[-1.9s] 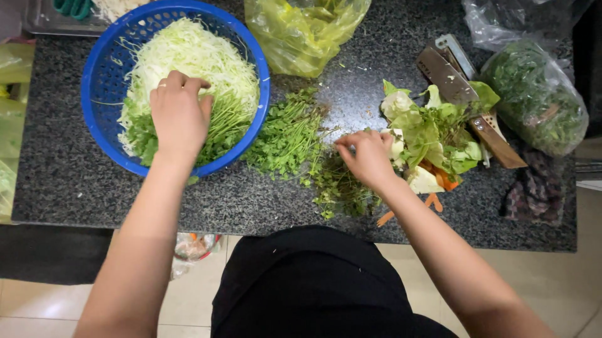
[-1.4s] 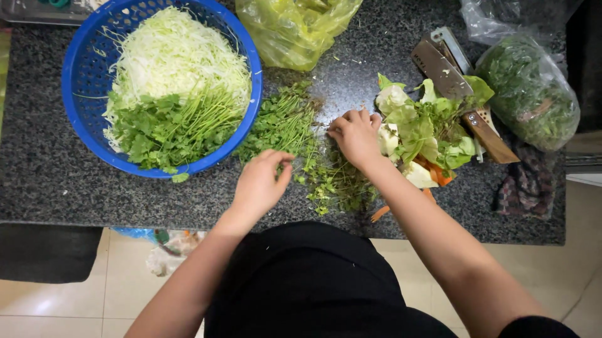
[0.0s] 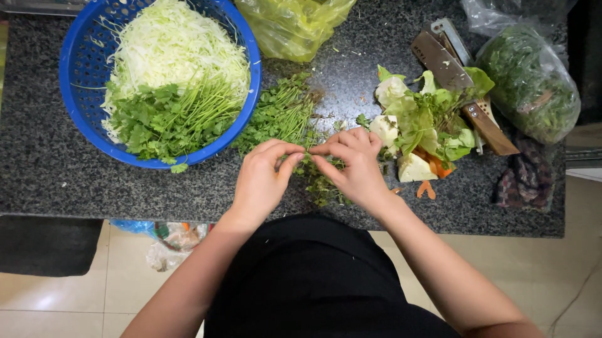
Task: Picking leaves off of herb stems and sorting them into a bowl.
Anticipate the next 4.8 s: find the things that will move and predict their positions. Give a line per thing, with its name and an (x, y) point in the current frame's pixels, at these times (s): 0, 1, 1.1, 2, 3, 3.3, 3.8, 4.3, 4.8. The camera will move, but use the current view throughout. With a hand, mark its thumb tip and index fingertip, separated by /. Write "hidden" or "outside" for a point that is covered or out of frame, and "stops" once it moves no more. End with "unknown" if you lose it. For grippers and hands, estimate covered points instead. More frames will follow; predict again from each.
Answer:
cilantro sprig: hidden hidden hidden hidden (287, 149) (293, 151) (294, 152) (294, 160) (177, 98)
left hand: (300, 157)/(305, 154) (239, 127)/(242, 128) (199, 112)/(206, 111) (275, 167)/(276, 154) (276, 158)/(280, 152) (285, 159)/(291, 160) (287, 158)/(292, 160) (284, 161)/(288, 161) (189, 107)/(180, 91)
right hand: (314, 157)/(312, 154) (337, 180)/(348, 157) (338, 164)/(347, 151) (348, 172)/(343, 170) (304, 146)/(308, 143) (313, 148)/(312, 146) (314, 150)/(310, 151) (316, 161)/(320, 158) (320, 130)/(324, 125)

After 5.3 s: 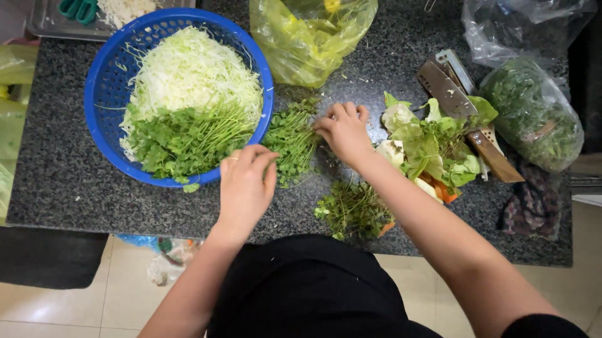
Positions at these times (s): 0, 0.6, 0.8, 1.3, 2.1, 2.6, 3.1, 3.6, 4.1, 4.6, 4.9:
cilantro sprig: (303, 137) (304, 148) (305, 150) (303, 158) (304, 165) (297, 159) (187, 119) hidden hidden hidden hidden
cilantro sprig: hidden hidden hidden hidden hidden hidden hidden (303, 132) (303, 148) (301, 155) (299, 160)
left hand: (272, 166)/(277, 160) (290, 162)/(284, 154) (290, 162)/(277, 144) (295, 165)/(294, 161) (295, 170)/(292, 169) (288, 163)/(287, 162) (200, 133)/(180, 109) (264, 158)/(263, 139) (286, 158)/(289, 137) (284, 169)/(278, 125) (287, 166)/(288, 164)
right hand: (317, 133)/(318, 129) (332, 151)/(329, 149) (335, 154)/(333, 152) (328, 162)/(320, 152) (327, 162)/(324, 162) (328, 156)/(323, 161) (328, 164)/(339, 163) (315, 126)/(318, 123) (329, 149)/(327, 147) (327, 152)/(325, 153) (324, 158)/(322, 158)

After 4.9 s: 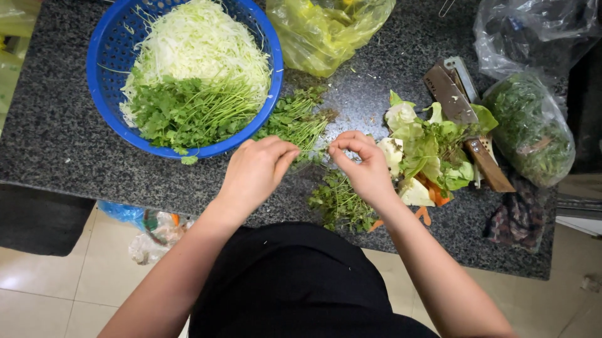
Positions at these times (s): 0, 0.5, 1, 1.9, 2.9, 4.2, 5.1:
cilantro sprig: (307, 151) (223, 107) hidden hidden hidden hidden hidden
cilantro sprig: hidden hidden hidden (313, 154) (340, 159) (337, 166) (337, 155)
left hand: (295, 155)/(296, 153) (225, 104)/(221, 114) (227, 135)/(217, 110) (290, 164)/(301, 155) (282, 148)/(292, 143) (324, 163)/(323, 161) (305, 162)/(318, 154)
right hand: (331, 152)/(328, 152) (342, 177)/(351, 179) (331, 134)/(332, 126) (331, 151)/(334, 143) (366, 165)/(365, 168) (351, 170)/(347, 166) (368, 155)/(361, 162)

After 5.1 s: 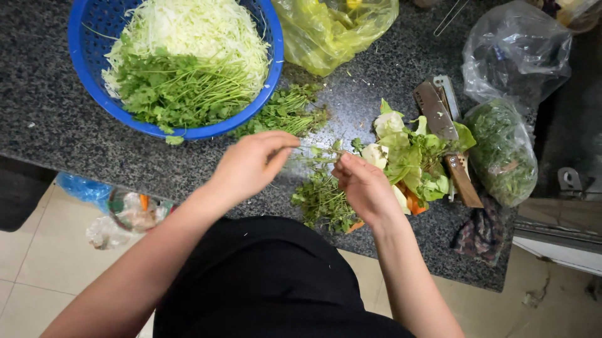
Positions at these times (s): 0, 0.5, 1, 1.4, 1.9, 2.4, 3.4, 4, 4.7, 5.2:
blue plastic colander of shredded cabbage and herbs: (176, 44) (176, 44) (176, 44) (176, 44) (176, 44) (176, 44) (178, 49) (168, 58) (133, 59) (133, 59)
cilantro sprig: (316, 150) (316, 159) (308, 155) (309, 154) (226, 86) hidden hidden hidden hidden hidden
cilantro sprig: hidden hidden hidden hidden hidden hidden hidden (304, 138) (321, 141) (323, 150)
left hand: (285, 152)/(298, 146) (296, 165)/(298, 161) (293, 152)/(293, 154) (293, 156)/(291, 155) (228, 83)/(225, 91) (271, 128)/(282, 123) (239, 136)/(241, 119) (228, 144)/(213, 136) (286, 188)/(292, 185) (308, 152)/(310, 129)
right hand: (345, 154)/(338, 160) (344, 150)/(339, 160) (319, 169)/(319, 165) (323, 160)/(317, 161) (352, 163)/(346, 170) (349, 164)/(343, 172) (322, 126)/(320, 118) (324, 149)/(328, 144) (351, 158)/(351, 153) (348, 161)/(347, 156)

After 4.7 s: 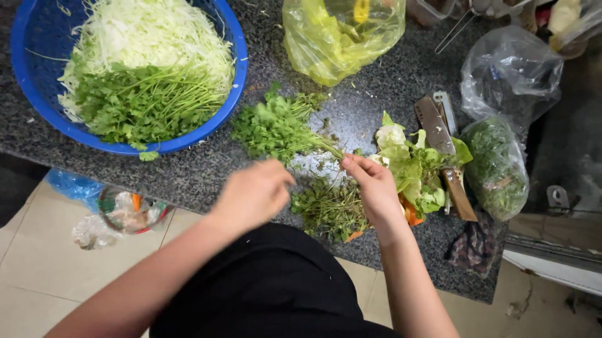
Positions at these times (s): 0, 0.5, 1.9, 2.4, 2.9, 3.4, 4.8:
cilantro sprig: (315, 143) (318, 151) (276, 142) (165, 84) (172, 90) hidden hidden
cilantro sprig: hidden hidden hidden hidden (303, 145) (304, 142) (197, 92)
left hand: (280, 187)/(286, 184) (304, 152)/(306, 129) (263, 136)/(263, 146) (156, 100)/(153, 88) (168, 112)/(166, 95) (268, 161)/(281, 154) (185, 86)/(187, 88)
right hand: (344, 160)/(343, 156) (341, 163)/(340, 157) (328, 186)/(328, 190) (328, 160)/(329, 157) (319, 150)/(324, 146) (327, 150)/(327, 147) (326, 189)/(332, 190)

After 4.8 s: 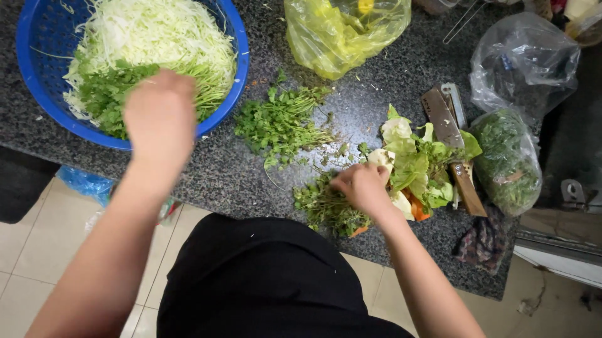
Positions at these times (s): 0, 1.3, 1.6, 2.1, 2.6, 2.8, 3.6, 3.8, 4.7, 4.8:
cilantro sprig: hidden hidden (302, 141) (300, 141) (315, 128) (331, 109) (320, 146) (318, 147) (303, 138) (304, 137)
left hand: (183, 86)/(186, 88) (295, 179)/(308, 171) (299, 179)/(309, 166) (295, 180)/(304, 168) (296, 175)/(304, 169) (296, 178)/(305, 169) (310, 149)/(315, 141) (308, 154)/(312, 149) (298, 146)/(302, 139) (297, 147)/(302, 141)
right hand: (330, 186)/(336, 187) (325, 146)/(325, 135) (324, 150)/(319, 140) (320, 148)/(323, 145) (353, 135)/(349, 133) (355, 129)/(349, 135) (326, 151)/(326, 149) (308, 162)/(320, 131) (308, 145)/(307, 143) (314, 142)/(310, 141)

